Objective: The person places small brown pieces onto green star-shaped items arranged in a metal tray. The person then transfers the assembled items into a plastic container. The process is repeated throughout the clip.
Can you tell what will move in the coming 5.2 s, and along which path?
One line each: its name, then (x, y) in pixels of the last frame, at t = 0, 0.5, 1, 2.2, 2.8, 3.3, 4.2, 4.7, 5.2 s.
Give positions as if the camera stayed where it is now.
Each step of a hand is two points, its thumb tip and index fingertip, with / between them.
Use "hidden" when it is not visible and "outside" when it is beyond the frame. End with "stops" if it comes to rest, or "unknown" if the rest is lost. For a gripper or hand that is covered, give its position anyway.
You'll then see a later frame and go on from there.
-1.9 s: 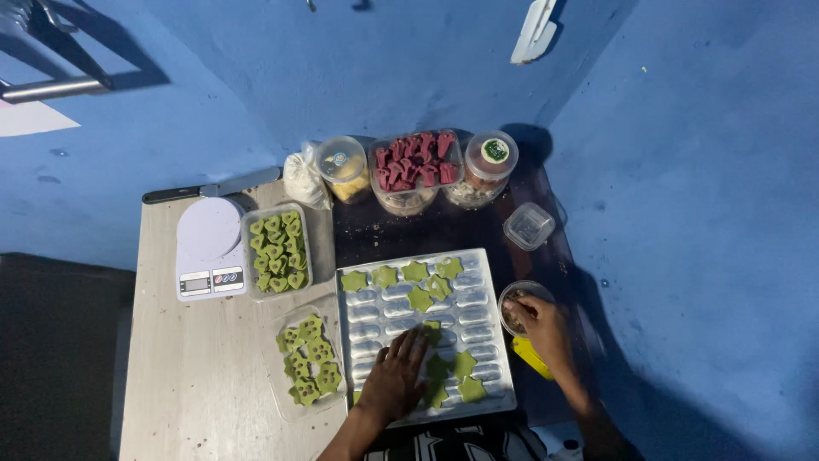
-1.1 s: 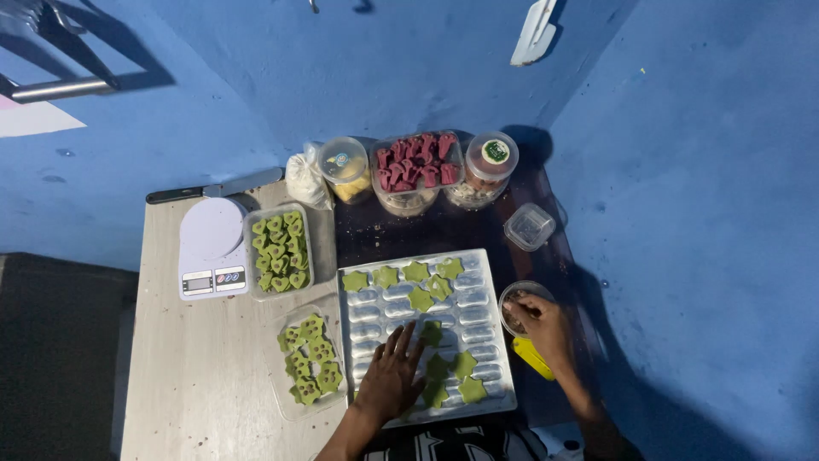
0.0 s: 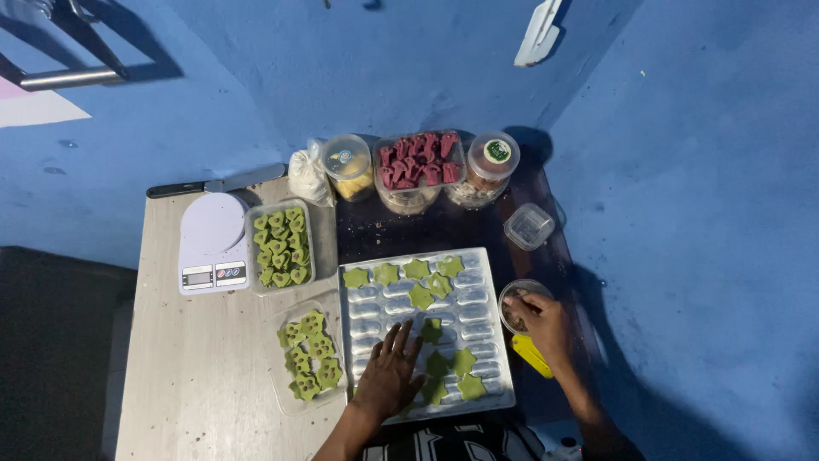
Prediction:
small brown piece: (505, 298) (508, 297) (505, 288) (439, 323) (436, 321) (436, 321) (436, 321) (436, 321) hidden
right hand: (511, 301)/(513, 301) (512, 301)/(511, 294) (516, 293)/(509, 286) (442, 328)/(442, 321) (462, 318)/(459, 308) (511, 315)/(515, 302) (513, 301)/(512, 296) (511, 309)/(514, 303) (510, 304)/(509, 299)

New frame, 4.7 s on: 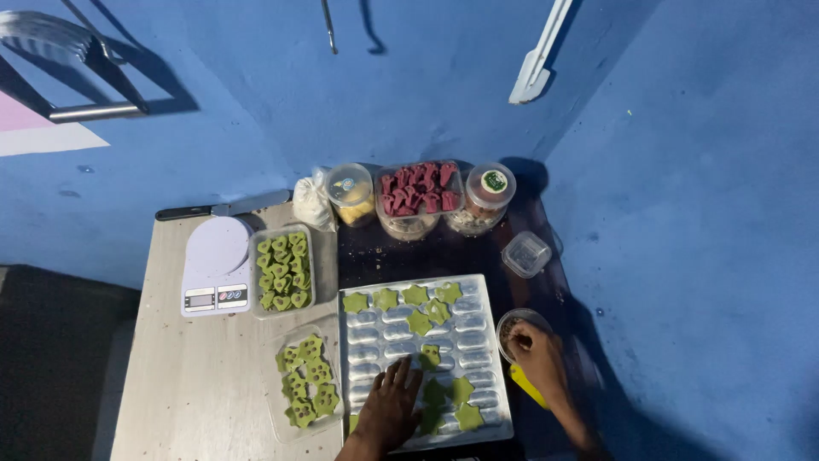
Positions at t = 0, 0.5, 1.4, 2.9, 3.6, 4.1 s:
left hand: (421, 415)/(418, 372) (424, 408)/(414, 374) (411, 390)/(411, 376) (411, 389)/(410, 375) (415, 392)/(411, 374) (420, 406)/(411, 373)

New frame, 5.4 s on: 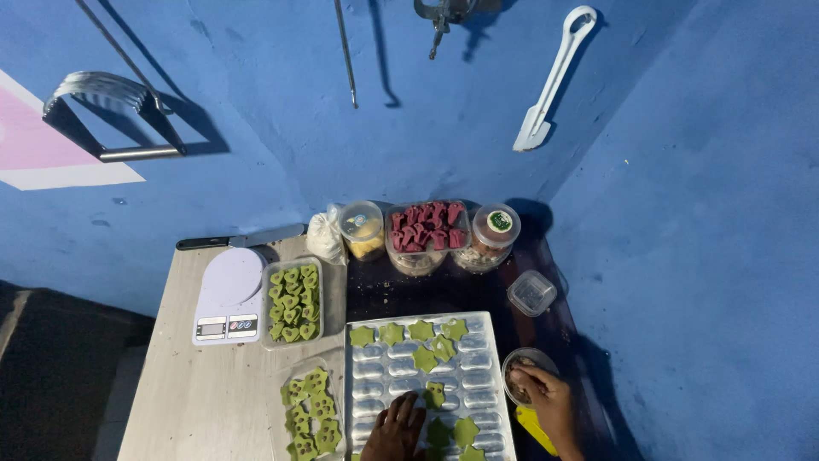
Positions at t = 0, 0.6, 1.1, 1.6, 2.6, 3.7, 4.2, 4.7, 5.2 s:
small brown piece: (513, 368) (497, 375) (454, 390) (437, 397) (443, 395) hidden hidden hidden hidden
right hand: (518, 377)/(515, 368) (498, 381)/(496, 376) (460, 395)/(453, 386) (441, 404)/(439, 397) (453, 394)/(451, 386) (517, 381)/(518, 380) (519, 378)/(516, 371) (511, 380)/(511, 372) (515, 379)/(518, 378)

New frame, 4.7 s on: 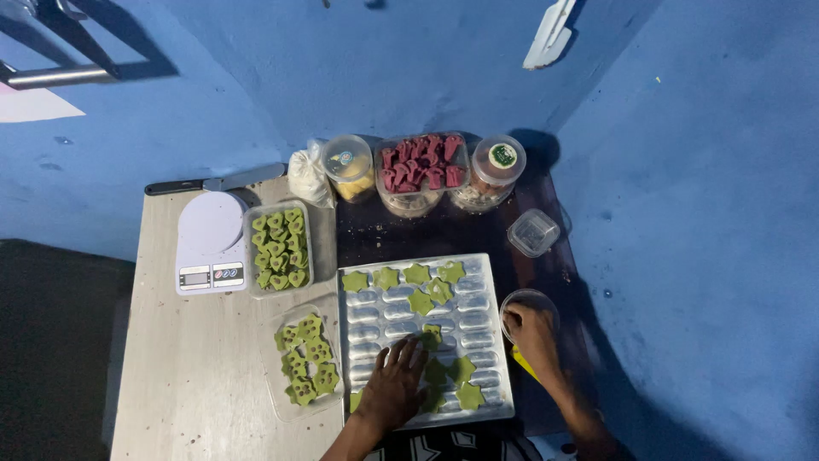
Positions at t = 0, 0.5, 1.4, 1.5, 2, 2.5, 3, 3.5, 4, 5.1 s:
right hand: (504, 315)/(505, 307) (508, 315)/(511, 313) (517, 314)/(514, 306) stops

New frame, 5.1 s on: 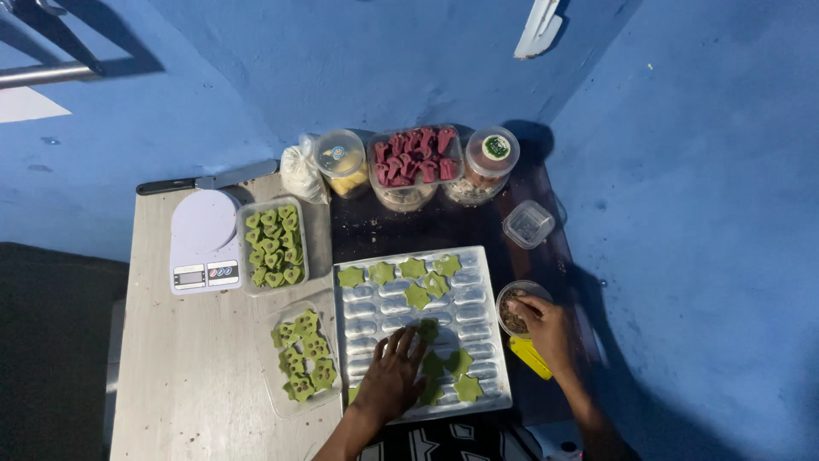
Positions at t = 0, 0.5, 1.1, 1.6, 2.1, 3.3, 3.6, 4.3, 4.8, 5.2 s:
small brown piece: hidden hidden (507, 304) (511, 297) (510, 299) (509, 295) (497, 300) (431, 332) (434, 335) hidden
right hand: (512, 306)/(512, 299) (509, 311)/(509, 304) (508, 311)/(509, 303) (515, 305)/(512, 296) (514, 306)/(513, 298) (512, 305)/(510, 297) (502, 304)/(502, 297) (436, 339)/(433, 332) (436, 343)/(433, 335) (438, 330)/(435, 315)

